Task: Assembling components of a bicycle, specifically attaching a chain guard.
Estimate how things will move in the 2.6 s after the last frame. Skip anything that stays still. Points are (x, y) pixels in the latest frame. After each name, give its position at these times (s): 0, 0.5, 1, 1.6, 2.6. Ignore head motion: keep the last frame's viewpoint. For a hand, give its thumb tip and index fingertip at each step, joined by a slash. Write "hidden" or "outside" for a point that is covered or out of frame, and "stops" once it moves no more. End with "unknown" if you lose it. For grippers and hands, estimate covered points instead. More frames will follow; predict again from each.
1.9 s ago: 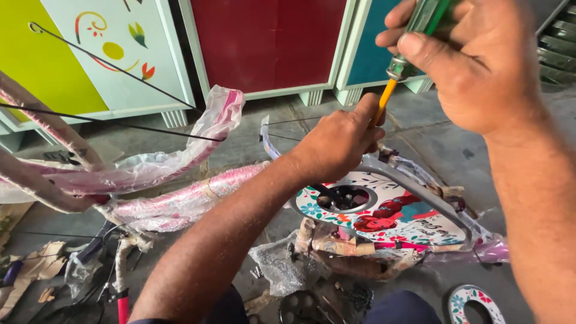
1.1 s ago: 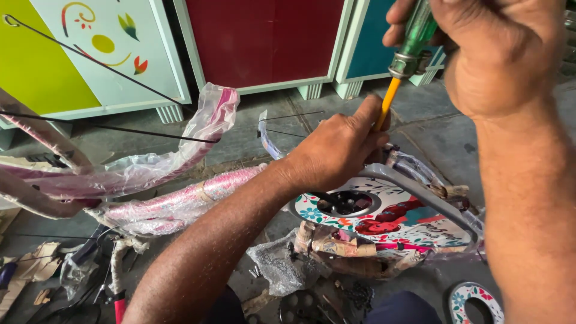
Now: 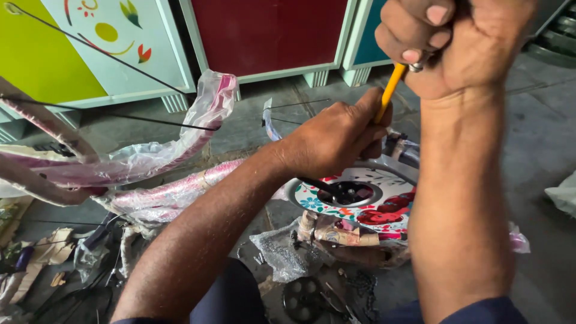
green-handled screwdriver with yellow shaft: (399, 70) (390, 85) (314, 177) (263, 236) (271, 229)
left hand: (385, 133)/(378, 123) (383, 126)/(383, 114) (282, 254)/(284, 242) (234, 246)/(242, 249) (251, 231)/(257, 240)
right hand: outside/(450, 31) outside (312, 265)/(312, 251) (301, 223)/(295, 220) (307, 217)/(302, 214)

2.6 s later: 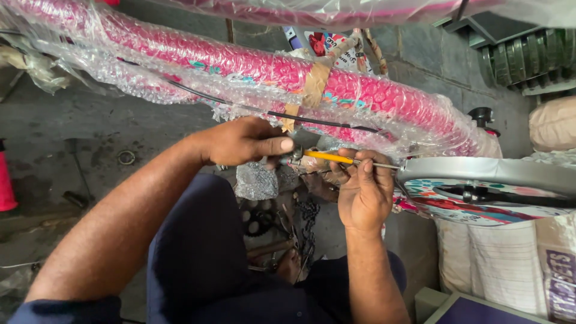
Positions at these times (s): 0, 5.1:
green-handled screwdriver with yellow shaft: (315, 155) (281, 191)
left hand: (292, 149)/(282, 157) (30, 256)/(24, 262)
right hand: (369, 163)/(363, 156) (328, 212)/(321, 207)

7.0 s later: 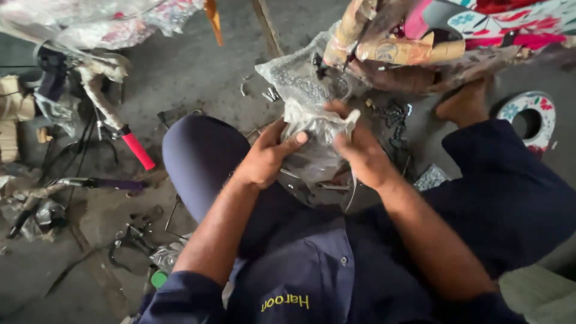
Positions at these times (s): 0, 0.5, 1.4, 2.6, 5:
green-handled screwdriver with yellow shaft: (331, 132) (331, 132) (345, 136) (378, 128) hidden
clear plastic bag of small parts: (317, 144) (294, 116) (293, 117) (340, 104) (289, 100)
bent silver metal bracket: (352, 189) (453, 231) hidden (443, 125) hidden
left hand: (302, 131)/(305, 114) (270, 121)/(266, 105) (278, 121)/(275, 103) (335, 135)/(317, 95) (281, 107)/(271, 91)
right hand: (341, 132)/(338, 102) (444, 171)/(446, 162) (351, 161)/(352, 156) (402, 135)/(389, 135) (434, 98)/(416, 87)

